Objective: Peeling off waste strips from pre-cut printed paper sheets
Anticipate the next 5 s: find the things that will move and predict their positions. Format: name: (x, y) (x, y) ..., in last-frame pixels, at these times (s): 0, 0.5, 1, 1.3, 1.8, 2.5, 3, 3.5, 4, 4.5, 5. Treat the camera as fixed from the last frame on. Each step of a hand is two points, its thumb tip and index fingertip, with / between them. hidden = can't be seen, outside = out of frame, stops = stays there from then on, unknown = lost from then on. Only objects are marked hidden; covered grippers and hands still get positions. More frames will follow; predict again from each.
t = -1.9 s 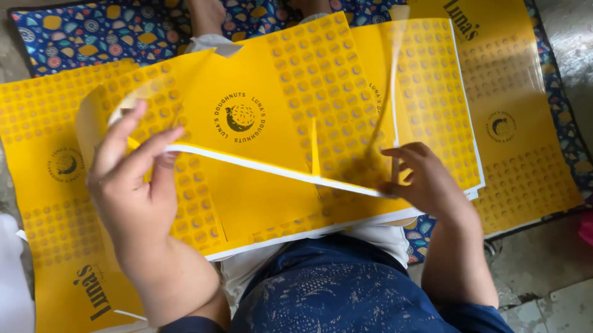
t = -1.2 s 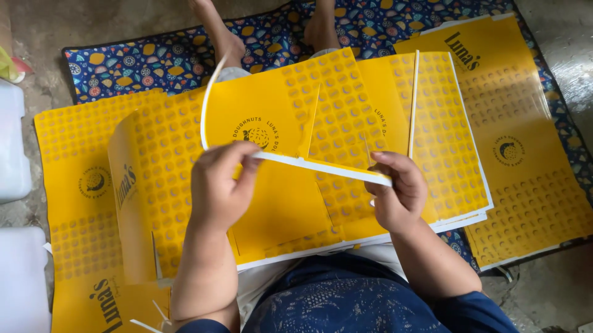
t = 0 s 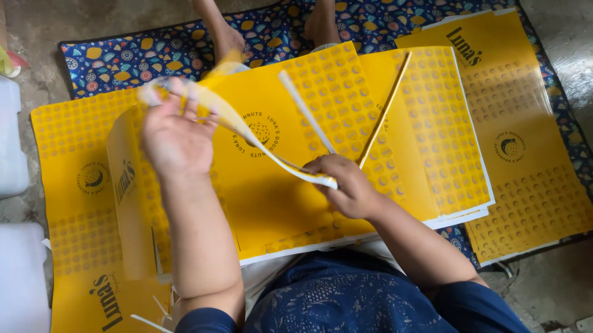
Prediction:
long white and yellow paper waste strip: (287, 166) (337, 164) (366, 154) (358, 169) (363, 154) (272, 181) (272, 188) (285, 202) (306, 203) (265, 182) (275, 183)
left hand: (164, 110)/(148, 102) (309, 175)/(326, 131) (353, 200)/(341, 166) (350, 200)/(338, 159) (304, 177)/(310, 175) (214, 123)/(232, 128) (190, 161)/(234, 137) (280, 141)/(279, 139) (314, 156)/(317, 149) (233, 146)/(213, 137) (274, 165)/(261, 162)
right hand: (317, 179)/(304, 173) (323, 173)/(319, 165) (345, 149)/(361, 144) (372, 129)/(381, 127) (463, 107)/(456, 113) (325, 257)/(319, 219) (292, 212)/(291, 196) (316, 218)/(324, 202) (300, 207)/(321, 174) (299, 214)/(298, 176) (284, 208)/(287, 162)

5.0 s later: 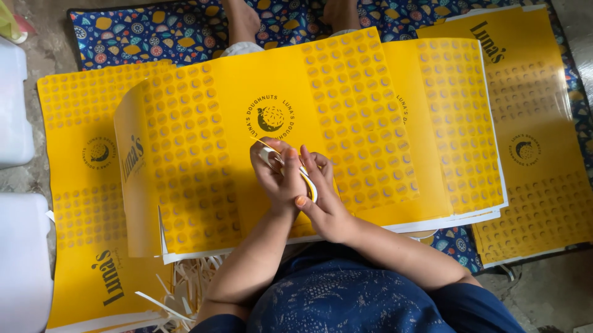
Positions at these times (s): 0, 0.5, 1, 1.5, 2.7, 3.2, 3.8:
long white and yellow paper waste strip: (289, 169) (285, 184) (196, 239) (171, 313) hidden hidden hidden
yellow Luna's printed paper sheet: (227, 143) (227, 143) (227, 143) (227, 143) (227, 143) (232, 137) (284, 140)
left hand: (290, 150)/(276, 146) (239, 155)/(259, 161) (177, 217)/(187, 217) (179, 319)/(175, 312) (262, 174)/(242, 149) (283, 178)/(260, 146) (292, 186)/(271, 147)
right hand: (297, 195)/(303, 148) (294, 209)/(292, 181) (198, 250)/(203, 229) (194, 309)/(178, 308) (352, 149)/(360, 116) (395, 135)/(410, 114) (366, 176)/(364, 142)

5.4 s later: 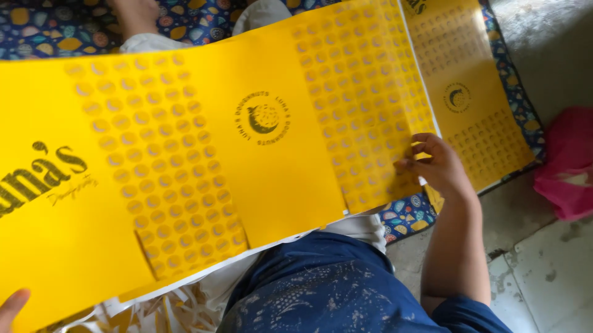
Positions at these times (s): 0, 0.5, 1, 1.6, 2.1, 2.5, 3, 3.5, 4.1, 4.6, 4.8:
yellow Luna's printed paper sheet: (218, 148) (246, 111) (253, 109) (261, 120) (90, 190) (30, 223) (20, 242) (2, 235) stops
left hand: (22, 300)/(27, 286) (60, 269)/(21, 253) (80, 254)/(56, 244) (94, 239)/(73, 223) outside outside outside outside (153, 168)/(90, 140) (154, 158)/(117, 132) (116, 143)/(60, 95)
right hand: (402, 163)/(412, 139) (422, 151)/(437, 129) (432, 137)/(441, 124) (448, 160)/(459, 124) unknown

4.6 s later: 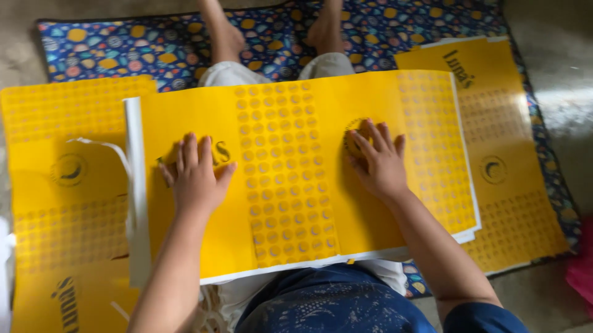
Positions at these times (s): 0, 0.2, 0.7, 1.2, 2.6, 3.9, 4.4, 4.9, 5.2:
yellow Luna's printed paper sheet: (324, 168) (324, 168) (324, 168) (324, 168) (324, 168) (296, 170) (286, 176) stops
left hand: (230, 165)/(205, 138) (204, 146)/(173, 100) (187, 135)/(167, 85) (215, 128)/(194, 85) (140, 166)/(135, 168) (115, 167)/(116, 156) (108, 170)/(109, 163) (109, 178)/(90, 147) (107, 175)/(98, 158)
right hand: (351, 162)/(351, 132) (352, 162)/(351, 130) (353, 160)/(353, 130) (353, 158)/(354, 129) (350, 157)/(349, 132) (102, 166)/(115, 168) (105, 161)/(111, 166) (100, 159)/(111, 164) (135, 137)/(137, 145)

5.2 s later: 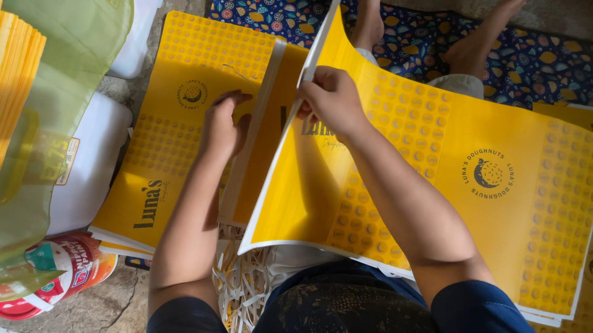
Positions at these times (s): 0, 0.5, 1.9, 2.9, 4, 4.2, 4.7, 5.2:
yellow Luna's printed paper sheet: (435, 176) (431, 178) (482, 199) (489, 187) (494, 187) (491, 181) (476, 163) (476, 164)
long white and yellow paper waste strip: hidden hidden hidden (307, 166) (302, 194) (287, 190) (273, 210) (285, 226)
left hand: (251, 112)/(251, 95) (261, 150)/(266, 125) (306, 176)/(304, 152) (320, 102)/(318, 106) (302, 209)/(302, 179) (293, 191)/(281, 158) (277, 212)/(269, 172) (290, 227)/(294, 206)
right hand: (303, 88)/(298, 95) (318, 142)/(323, 113) (430, 213)/(439, 177) (320, 134)/(333, 109) (336, 185)/(344, 143) (333, 158)/(344, 119) (318, 135)/(334, 100) (405, 176)/(400, 138)

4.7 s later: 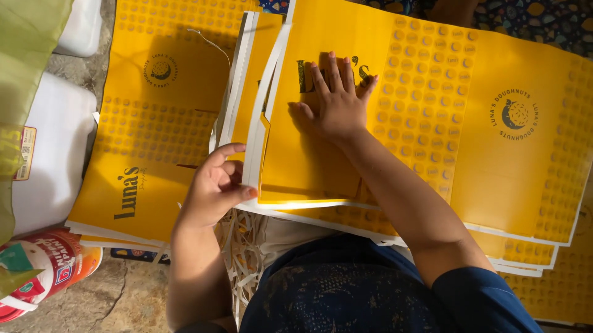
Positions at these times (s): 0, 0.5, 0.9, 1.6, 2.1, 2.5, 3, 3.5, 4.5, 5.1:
yellow Luna's printed paper sheet: (463, 125) (462, 127) (424, 130) (432, 130) (430, 131) (430, 131) (437, 126) (390, 123) (357, 111) (351, 107)
long white and yellow paper waste strip: (252, 190) (267, 205) (268, 197) (350, 148) (299, 163) (312, 127) (324, 181) (329, 223) (314, 249) (369, 245)
left hand: (256, 192)/(245, 149) (272, 206)/(274, 184) (248, 190)/(244, 143) (323, 155)/(301, 105) (346, 203)/(324, 137) (337, 202)/(337, 151) (349, 191)/(354, 187) (311, 185)/(310, 185) (403, 212)/(418, 175) (392, 209)/(404, 171)
right hand: (296, 105)/(312, 65) (390, 145)/(384, 103) (346, 146)/(342, 120) (370, 212)/(372, 202) (360, 209)/(363, 202) (379, 203)/(381, 197) (414, 218)/(418, 202) (458, 222)/(456, 204) (436, 230)/(449, 212) (522, 241)/(522, 222)

